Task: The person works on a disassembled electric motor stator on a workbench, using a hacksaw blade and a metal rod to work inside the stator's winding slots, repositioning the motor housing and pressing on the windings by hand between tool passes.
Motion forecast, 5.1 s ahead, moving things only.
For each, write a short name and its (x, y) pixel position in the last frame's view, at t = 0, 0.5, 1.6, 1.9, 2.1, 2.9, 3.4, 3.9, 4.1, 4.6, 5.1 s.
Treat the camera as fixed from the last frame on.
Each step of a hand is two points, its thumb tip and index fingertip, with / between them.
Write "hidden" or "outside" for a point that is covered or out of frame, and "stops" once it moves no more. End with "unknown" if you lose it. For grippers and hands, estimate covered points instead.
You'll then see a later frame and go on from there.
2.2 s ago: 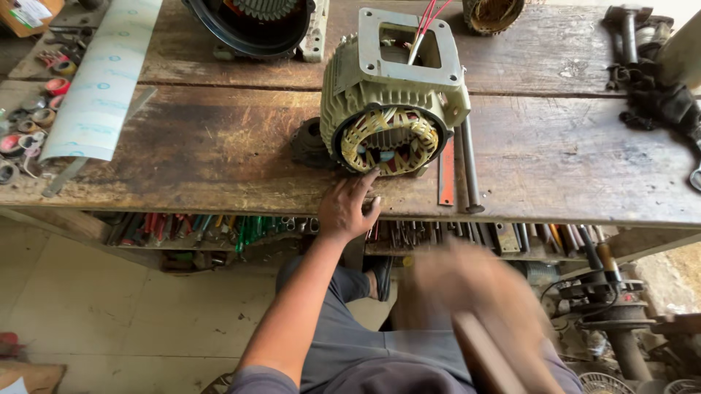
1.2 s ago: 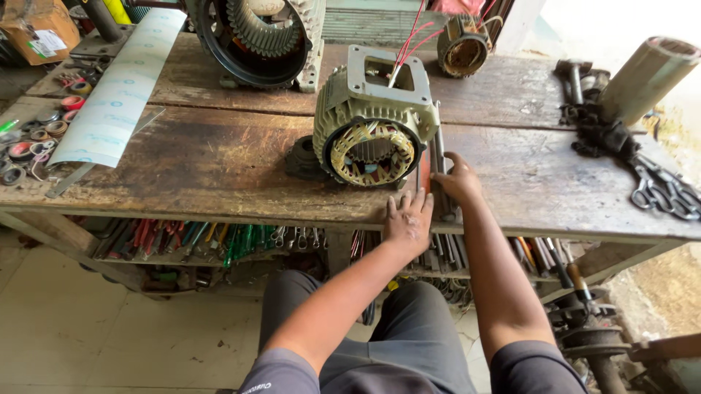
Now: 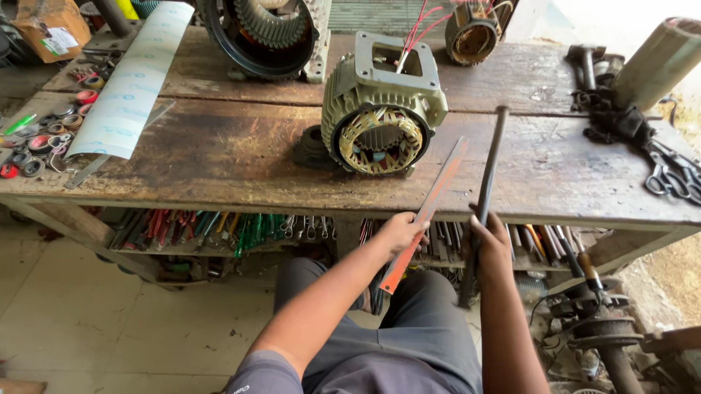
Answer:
orange hacksaw blade: (424, 216) (329, 295) (379, 204) (377, 198) (379, 194) (381, 206) (382, 202) (387, 200) (385, 207) (397, 209) (393, 201)
dark metal rod: (484, 206) (492, 294) (417, 225) (415, 211) (414, 207) (418, 214) (423, 220) (422, 213) (420, 211) (428, 223) (422, 217)
left hand: (431, 222)/(430, 226) (317, 317)/(322, 332) (374, 190)/(381, 205) (373, 186)/(382, 205) (375, 181)/(383, 197) (378, 191)/(386, 203) (378, 189)/(386, 205) (384, 185)/(392, 202) (381, 195)/(391, 212) (396, 209)/(409, 221) (390, 194)/(400, 213)
right hand: (475, 221)/(471, 207) (482, 334)/(486, 293) (414, 239)/(422, 201) (411, 214)/(415, 178) (413, 211)/(415, 175) (425, 220)/(420, 184) (427, 230)/(425, 195) (429, 218)/(430, 183) (429, 220)/(431, 187) (443, 240)/(447, 205) (434, 236)/(441, 200)

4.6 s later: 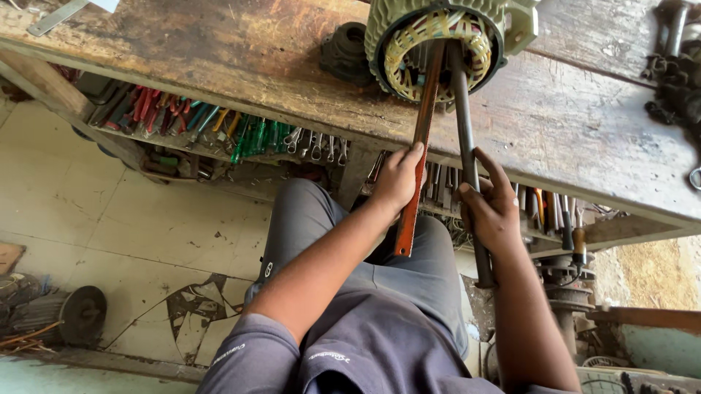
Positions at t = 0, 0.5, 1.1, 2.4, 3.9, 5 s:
dark metal rod: (468, 164) (464, 155) (462, 154) (469, 146) (482, 139) (467, 142)
left hand: (418, 143)/(427, 159) (417, 123)/(423, 148) (417, 126)/(423, 149) (415, 125)/(423, 147) (423, 141)/(432, 160) (417, 139)/(424, 160)
right hand: (463, 186)/(477, 149) (455, 180)/(474, 143) (454, 178)/(470, 141) (461, 163)/(468, 127) (470, 142)/(479, 102) (460, 152)/(468, 113)

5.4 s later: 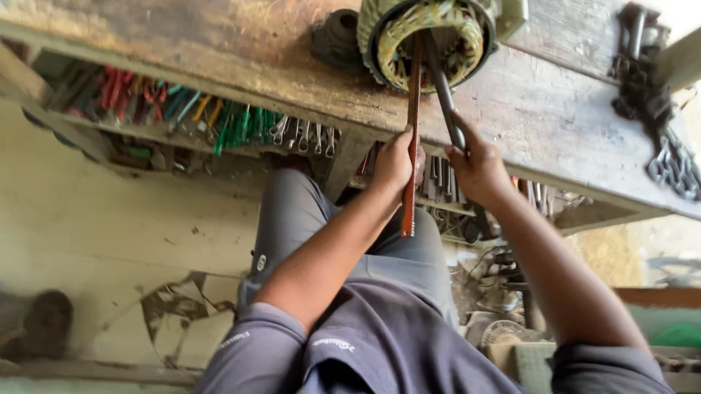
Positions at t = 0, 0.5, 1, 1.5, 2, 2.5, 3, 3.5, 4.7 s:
dark metal rod: (456, 134) (470, 145) (465, 146) (459, 144) (461, 145) (471, 140) (462, 130) (472, 112) (468, 138)
left hand: (407, 127)/(416, 153) (417, 123)/(427, 147) (415, 134)/(424, 148) (415, 141)/(426, 155) (417, 144)/(426, 161) (417, 150)/(429, 161) (419, 138)/(430, 151) (417, 126)/(428, 146) (417, 136)/(427, 153)
right hand: (454, 146)/(462, 107) (468, 165)/(478, 127) (462, 165)/(473, 125) (457, 165)/(463, 125) (461, 159)/(465, 122) (472, 157)/(478, 118) (457, 135)/(458, 97) (458, 106)/(458, 66) (462, 148)/(464, 111)

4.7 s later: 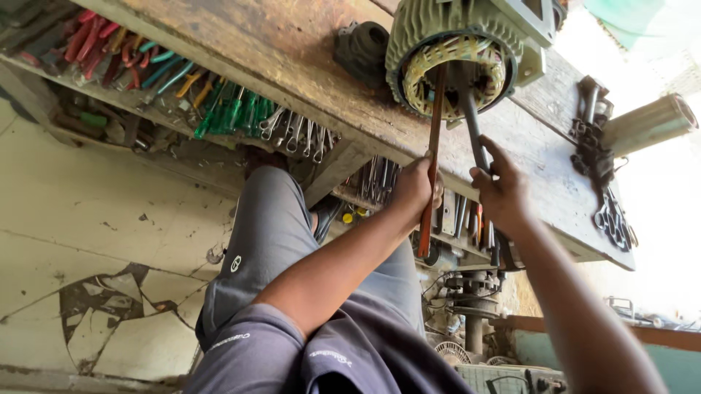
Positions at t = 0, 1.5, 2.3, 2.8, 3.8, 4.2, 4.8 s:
orange hacksaw blade: (433, 155) (437, 160) (375, 212) (231, 89) (255, 0) stops
dark metal rod: (483, 166) (482, 157) (490, 248) (527, 184) (626, 77) stops
left hand: (429, 156)/(438, 174) (433, 153)/(444, 168) (364, 241)/(356, 245) (241, 117)/(224, 108) (372, 28)/(357, 11) (396, 24)/(384, 8) (387, 14)/(381, 7)
right hand: (472, 174)/(479, 140) (470, 159)/(480, 127) (485, 284)/(492, 246) (508, 187)/(517, 169) (529, 69)/(560, 41) (478, 49)/(504, 26) (489, 51)/(508, 40)

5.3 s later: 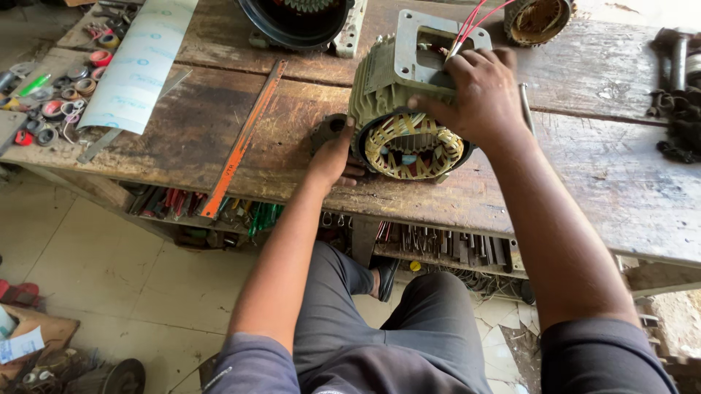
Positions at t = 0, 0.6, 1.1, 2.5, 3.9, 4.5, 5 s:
orange hacksaw blade: (244, 138) (244, 138) (244, 138) (244, 138) (255, 181) (240, 259) (333, 295)
dark metal rod: (528, 120) (528, 120) (528, 120) (528, 120) (540, 177) (562, 196) (506, 338)
green motor stator housing with windings: (421, 101) (422, 101) (437, 103) (428, 108) (411, 122) stops
black metal pulley: (331, 136) (329, 134) (337, 132) (336, 145) (331, 153) stops
left hand: (350, 120)/(357, 142) (353, 123)/(363, 136) (365, 126)/(367, 131) (327, 137)/(323, 123) (258, 208)/(253, 203) (246, 310)/(250, 315) (316, 327)/(318, 341)
right hand: (416, 104)/(451, 83) (424, 92)/(460, 79) (456, 101)/(486, 93) (492, 114)/(507, 118) (521, 189)/(553, 182) (552, 189)/(545, 203) (502, 389)/(500, 348)

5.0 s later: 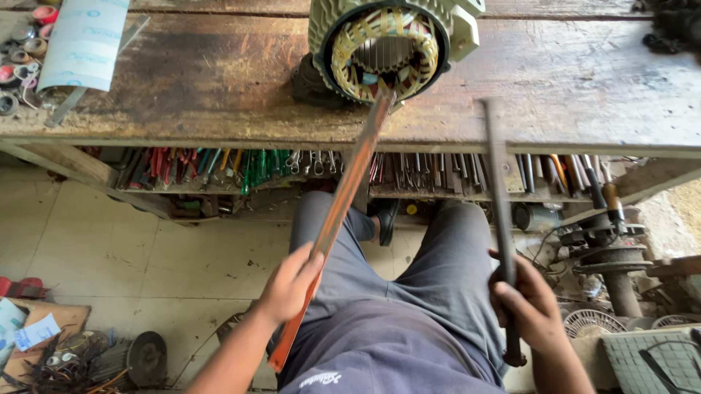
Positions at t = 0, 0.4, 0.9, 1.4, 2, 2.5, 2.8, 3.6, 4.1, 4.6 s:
orange hacksaw blade: (332, 228) (360, 174) (393, 128) (398, 131) (397, 133) (397, 133) (398, 134) (404, 139) stops
dark metal rod: (502, 230) (453, 222) (436, 149) (443, 141) (444, 143) (441, 142) (444, 142) (455, 140) (443, 129) (461, 128)
left hand: (319, 257)/(322, 270) (355, 178)/(359, 200) (387, 104)/(396, 126) (390, 104)/(400, 122) (389, 106)/(400, 125) (389, 106)/(398, 126) (389, 110)/(399, 128) (393, 112)/(405, 133) (395, 120)/(406, 140) (397, 122)/(407, 141)
right hand: (502, 287)/(497, 253) (464, 275)/(461, 226) (429, 176)/(441, 132) (436, 164)/(443, 119) (437, 168)/(442, 122) (435, 169)/(439, 124) (436, 166)/(442, 122) (445, 164)/(449, 122) (436, 145)/(439, 105) (447, 143)/(446, 100)

